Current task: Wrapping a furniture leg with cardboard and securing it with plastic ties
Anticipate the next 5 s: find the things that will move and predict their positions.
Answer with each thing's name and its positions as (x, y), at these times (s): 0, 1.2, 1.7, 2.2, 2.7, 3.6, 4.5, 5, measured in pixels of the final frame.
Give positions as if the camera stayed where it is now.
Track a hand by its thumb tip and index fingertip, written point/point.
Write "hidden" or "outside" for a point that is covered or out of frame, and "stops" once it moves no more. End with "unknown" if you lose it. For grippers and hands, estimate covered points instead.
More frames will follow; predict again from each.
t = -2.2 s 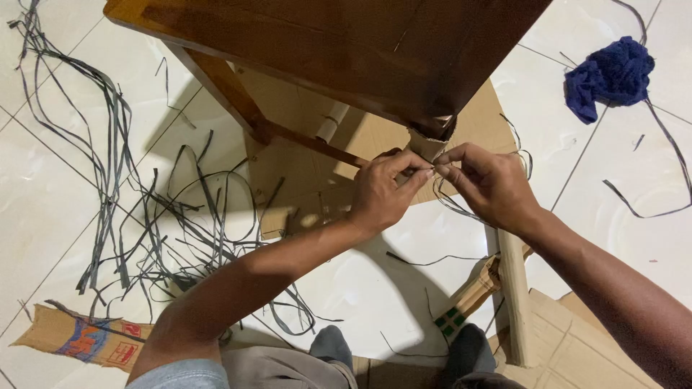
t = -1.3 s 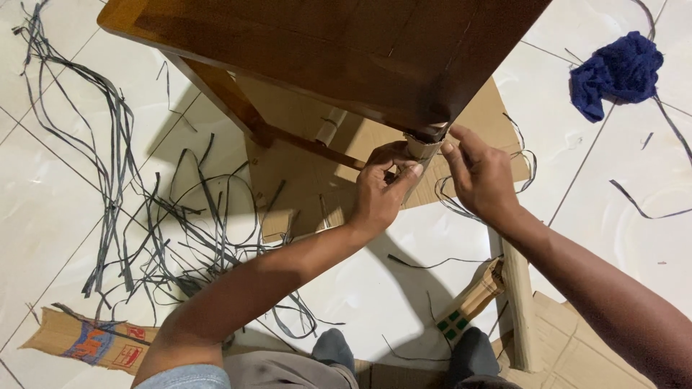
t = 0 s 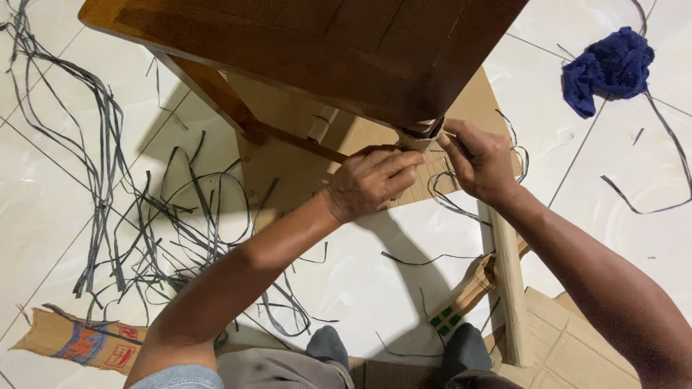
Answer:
short black plastic tie: (431, 150) (418, 154) stops
left hand: (416, 168)/(410, 173) (409, 168)/(411, 175) (413, 162)/(413, 159) (409, 156)/(419, 156) (410, 155)/(414, 156) (409, 151)/(413, 156) (408, 158)/(412, 161) (403, 156)/(406, 159)
right hand: (440, 135)/(436, 125) (425, 163)/(420, 159) (427, 160)/(424, 157) (430, 158)/(428, 161) (427, 157)/(440, 163) (434, 158)/(435, 158) (423, 166)/(423, 163) (433, 170)/(437, 166)

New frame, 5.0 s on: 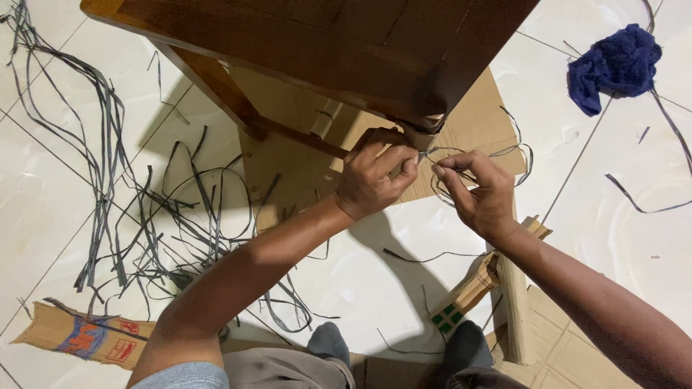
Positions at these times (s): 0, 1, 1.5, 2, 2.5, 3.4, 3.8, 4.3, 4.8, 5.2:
short black plastic tie: (425, 153) (425, 138) stops
short black plastic tie: hidden hidden hidden hidden hidden (297, 228) (340, 201) (390, 195) (442, 167) (436, 136)
left hand: (406, 154)/(409, 157) (414, 162)/(405, 155) (435, 159)/(408, 130) (386, 168)/(375, 148) (291, 187)/(283, 190) (297, 218)/(299, 216) (338, 196)/(336, 176) (381, 185)/(380, 180) (383, 156)/(382, 147) (401, 143)/(415, 135)
right hand: (437, 168)/(441, 164) (422, 197)/(424, 195) (409, 215)/(410, 214) (401, 257)/(402, 257) (389, 266)/(391, 264) (375, 265)/(376, 259) (345, 209)/(346, 203) (397, 201)/(399, 208) (495, 175)/(495, 181) (441, 143)/(441, 146)

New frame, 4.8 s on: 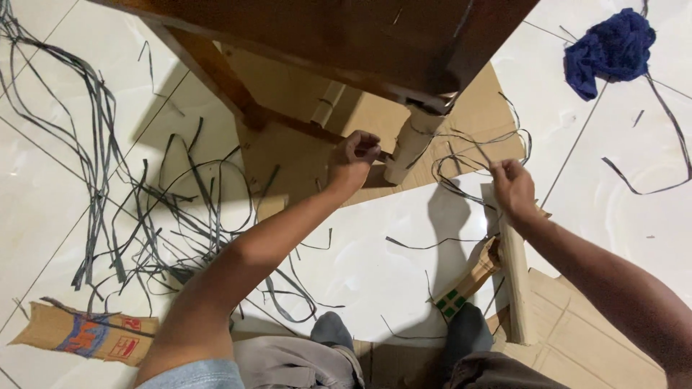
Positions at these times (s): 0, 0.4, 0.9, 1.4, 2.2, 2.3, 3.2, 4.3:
short black plastic tie: (438, 159) (432, 128) (430, 135) (419, 160) (407, 180) (409, 179) stops
left hand: (378, 150)/(377, 141) (396, 136)/(411, 127) (378, 147)/(375, 148) (403, 167)/(403, 168) (407, 178)/(407, 175) (411, 176)/(409, 177) (412, 188)/(407, 183) (409, 181)/(409, 180)
right hand: (491, 166)/(490, 172) (436, 135)/(436, 139) (442, 142)/(445, 146) (438, 171)/(434, 168) (412, 196)/(410, 191) (409, 198)/(409, 195) (409, 173)/(406, 179) (420, 190)/(423, 191)

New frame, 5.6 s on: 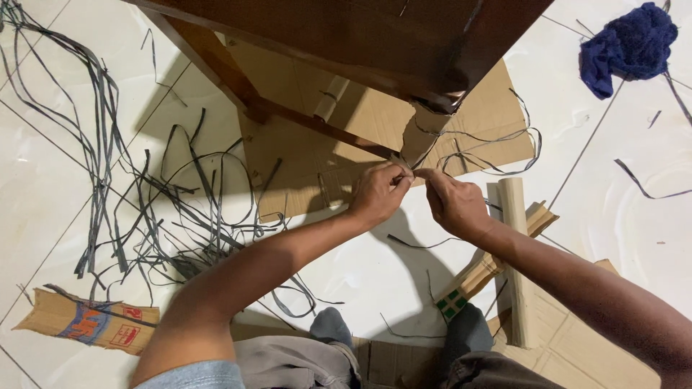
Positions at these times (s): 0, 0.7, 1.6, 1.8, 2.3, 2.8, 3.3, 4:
short black plastic tie: (413, 172) (416, 170) (415, 168) (415, 168) (415, 169) (417, 169) (418, 161) (427, 156)
left hand: (409, 178)/(409, 178) (410, 169)/(410, 166) (406, 172)/(408, 167) (405, 170)/(409, 163) (411, 176)/(407, 175) (412, 177)/(412, 175) (397, 164)/(402, 164) (418, 175)/(424, 174)
right hand: (429, 183)/(420, 177) (422, 178)/(425, 176) (424, 174)/(422, 173) (424, 174)/(424, 173) (423, 176)/(427, 173) (425, 178)/(427, 174) (441, 153)/(443, 151) (436, 150)/(441, 148)

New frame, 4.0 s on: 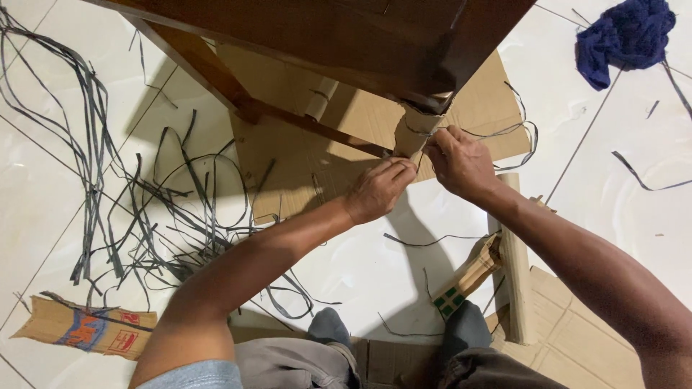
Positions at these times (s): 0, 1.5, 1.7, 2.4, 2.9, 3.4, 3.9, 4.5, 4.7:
left hand: (411, 174)/(417, 173) (400, 176)/(411, 168) (402, 173)/(405, 175) (408, 164)/(402, 165) (405, 157)/(411, 159) (410, 156)/(408, 159) stops
right hand: (428, 148)/(433, 146) (434, 166)/(436, 163) (426, 170)/(426, 170) (414, 165)/(416, 163) (422, 163)/(422, 163) (422, 168)/(422, 166) (421, 165)/(434, 166) (418, 165)/(421, 160) (417, 166)/(419, 163)

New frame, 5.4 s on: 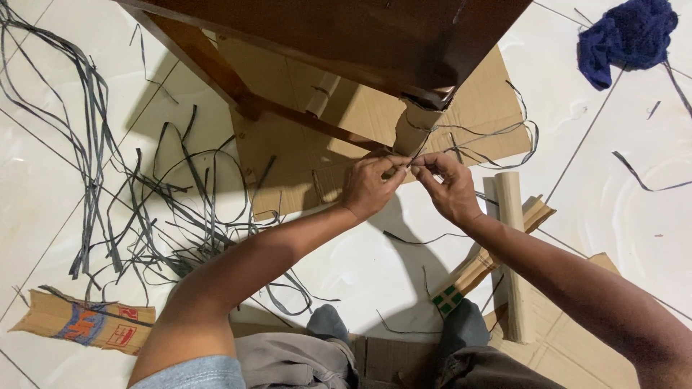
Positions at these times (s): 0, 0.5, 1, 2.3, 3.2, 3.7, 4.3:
left hand: (405, 168)/(403, 166) (408, 165)/(405, 161) (405, 164)/(398, 165) (409, 169)/(394, 143) (391, 167)/(384, 152) (398, 209)/(397, 202) (449, 182)/(457, 169)
right hand: (416, 171)/(415, 165) (420, 170)/(422, 164) (432, 164)/(434, 165) (411, 213)/(411, 209) (412, 222)/(411, 218) (442, 226)/(442, 224) (498, 287)/(499, 287)

